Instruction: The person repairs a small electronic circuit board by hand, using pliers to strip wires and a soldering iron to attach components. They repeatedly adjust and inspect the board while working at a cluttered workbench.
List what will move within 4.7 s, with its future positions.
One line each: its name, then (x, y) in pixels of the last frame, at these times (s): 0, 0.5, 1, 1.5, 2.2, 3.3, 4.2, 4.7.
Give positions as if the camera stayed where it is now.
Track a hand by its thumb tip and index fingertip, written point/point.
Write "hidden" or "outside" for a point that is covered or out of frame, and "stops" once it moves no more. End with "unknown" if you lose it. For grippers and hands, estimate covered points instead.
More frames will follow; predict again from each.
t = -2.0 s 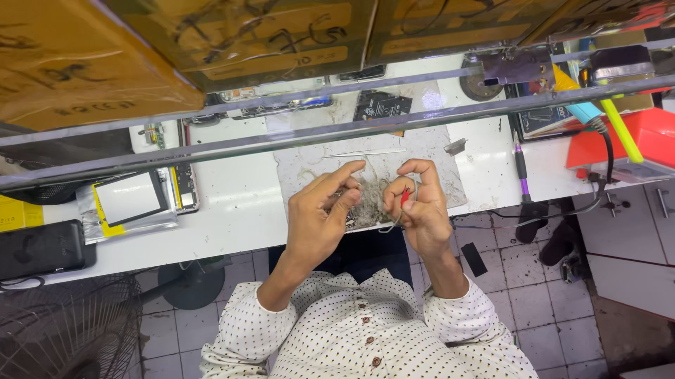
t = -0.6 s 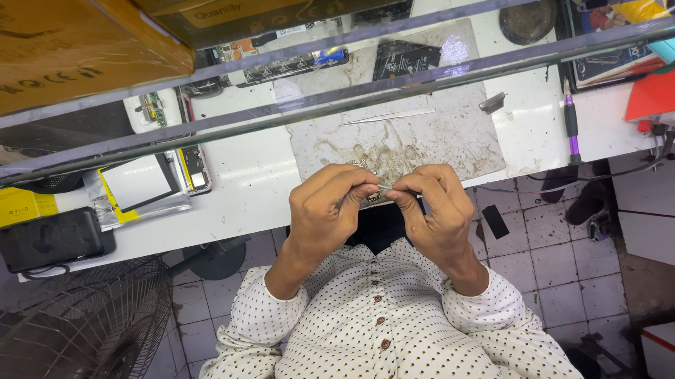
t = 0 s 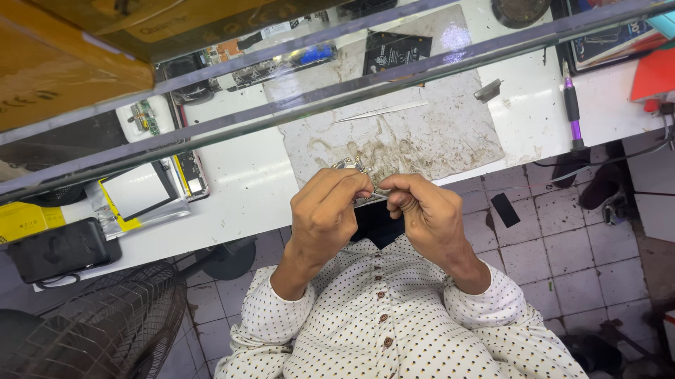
grey cable with red and black leads: (381, 194) (380, 191) (374, 179) hidden hidden (400, 185) (391, 187) (400, 186)
tiny metal electronic component: (371, 194) (377, 190) (363, 179) (366, 185) (380, 190) (382, 185) (386, 186) (390, 192)
left hand: (356, 184)/(364, 177) (365, 181)/(368, 177) (354, 182)/(356, 172) (355, 190)/(357, 181) (369, 186)/(370, 181) (378, 186)/(373, 178) (383, 188)/(381, 180) (384, 191)/(384, 186)
right hand: (390, 189)/(383, 182) (381, 192)/(381, 185) (374, 183)/(381, 175) (373, 182)/(373, 173) (386, 190)/(386, 183) (395, 182)/(397, 176) (394, 189)/(394, 183) (397, 193)/(400, 190)

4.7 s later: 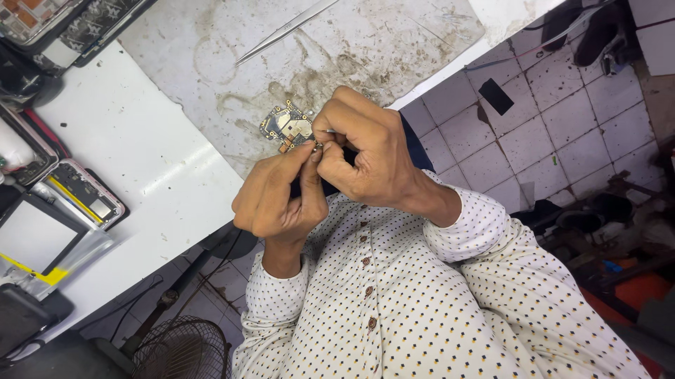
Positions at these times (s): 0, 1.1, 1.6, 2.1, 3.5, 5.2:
grey cable with red and black leads: (329, 133) (637, 26) (601, 30) (568, 32) (328, 149) hidden
tiny metal electronic component: (317, 146) hidden hidden hidden (314, 156) (294, 145)
left hand: (311, 146)/(304, 143) (459, 235)/(479, 233) (486, 258)/(526, 246) (500, 252)/(521, 249) (311, 150)/(305, 155) (292, 144)/(281, 141)
right hand: (330, 143)/(330, 140) (354, 125)/(356, 74) unknown

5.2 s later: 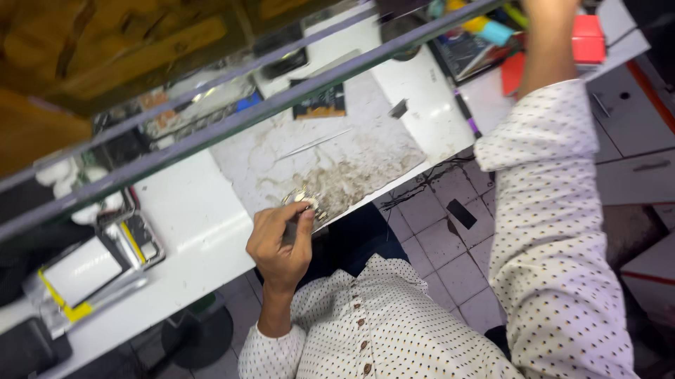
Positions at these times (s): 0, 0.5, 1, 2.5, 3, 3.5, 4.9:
blue-handled cutting pliers: hidden hidden outside (356, 139) (351, 138) (402, 162) (396, 125)
tiny metal electronic component: (308, 206) hidden hidden (331, 159) (327, 160) (300, 167) (310, 177)
left hand: (306, 206)/(300, 203) (313, 200)/(307, 194) (313, 183)/(307, 174) (337, 176)/(327, 145) (327, 174)/(320, 148) (300, 178)/(298, 160) (309, 180)/(304, 171)

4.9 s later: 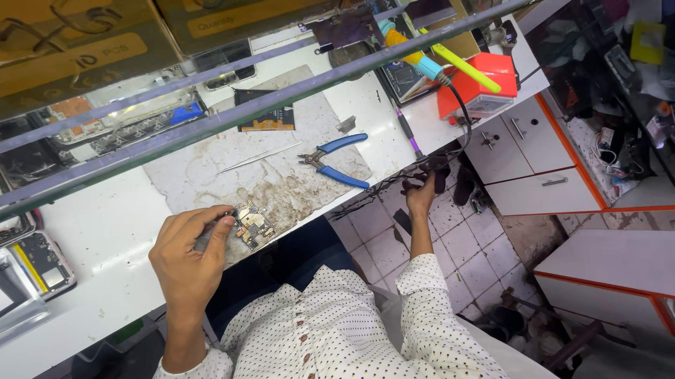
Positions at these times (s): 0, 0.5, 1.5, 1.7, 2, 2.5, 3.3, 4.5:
grey cable with red and black leads: (432, 179) (420, 173) (380, 241) (378, 237) (367, 210) (346, 226) (262, 241) (248, 251)
tiny metal electronic component: (233, 213) (233, 214) (296, 268) (309, 279) (328, 295) hidden hidden hidden
left hand: (233, 216)/(226, 207) (232, 218)/(226, 209) (313, 270)/(317, 265) (312, 279)/(315, 273) (327, 298)/(329, 290) (308, 311)/(316, 303) (246, 280)/(247, 267) (228, 253)/(231, 248)
right hand: (404, 181)/(418, 163) (399, 166)/(400, 160) (365, 274)/(360, 272) (384, 266)/(375, 256) (333, 259)/(325, 252) (291, 282)/(281, 278) (280, 243)/(281, 235) (256, 250)/(259, 243)

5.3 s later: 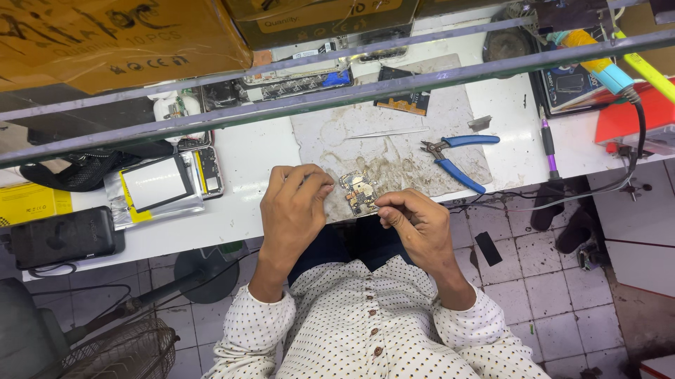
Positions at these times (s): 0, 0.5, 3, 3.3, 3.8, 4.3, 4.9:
grey cable with red and black leads: (382, 206) (370, 210) (534, 256) (608, 216) (431, 225) (418, 223) (424, 214)
tiny metal electronic component: hidden (357, 204) (351, 211) (380, 224) (413, 199) (401, 197) (388, 203)
left hand: (330, 188)/(331, 180) (346, 207)/(353, 200) (347, 217)/(344, 199) (373, 226)/(380, 217) (420, 219)/(416, 213) (405, 211)/(405, 208) (385, 213)/(380, 196)
right hand: (382, 209)/(380, 203) (373, 215)/(378, 204) outside (519, 253)/(514, 246) (420, 233)/(440, 221) (407, 229)/(427, 216) (427, 219)/(433, 210)

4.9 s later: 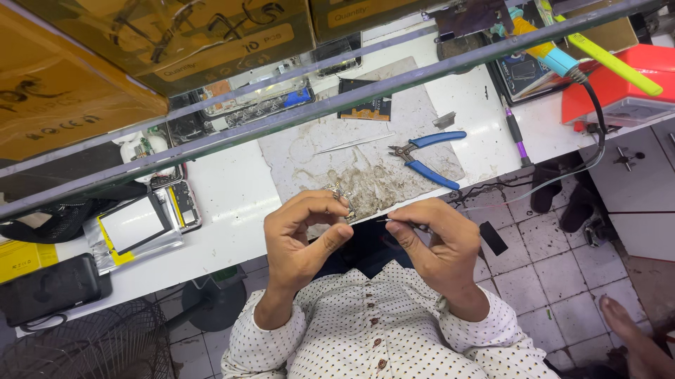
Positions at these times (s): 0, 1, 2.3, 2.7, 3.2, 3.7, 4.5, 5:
grey cable with red and black leads: (388, 220) (387, 216) (373, 221) (371, 221) (371, 223) (369, 221) (368, 216) (364, 213)
tiny metal electronic component: (350, 215) (351, 213) (366, 220) (366, 220) (366, 223) (365, 220) (360, 220) hidden
left hand: (348, 225)/(341, 209) (354, 231)/(350, 217) (369, 246)/(363, 234) (360, 223)/(356, 215) (361, 220)/(359, 213) (360, 221)/(356, 212) (354, 212)/(355, 209) (347, 206)/(352, 206)
right hand: (392, 225)/(395, 216) (390, 225)/(390, 211) (373, 228)/(371, 203) (371, 229)/(372, 208) (370, 229)/(374, 211) (372, 227)/(373, 209) (371, 224)/(374, 214) (371, 218)/(373, 207)

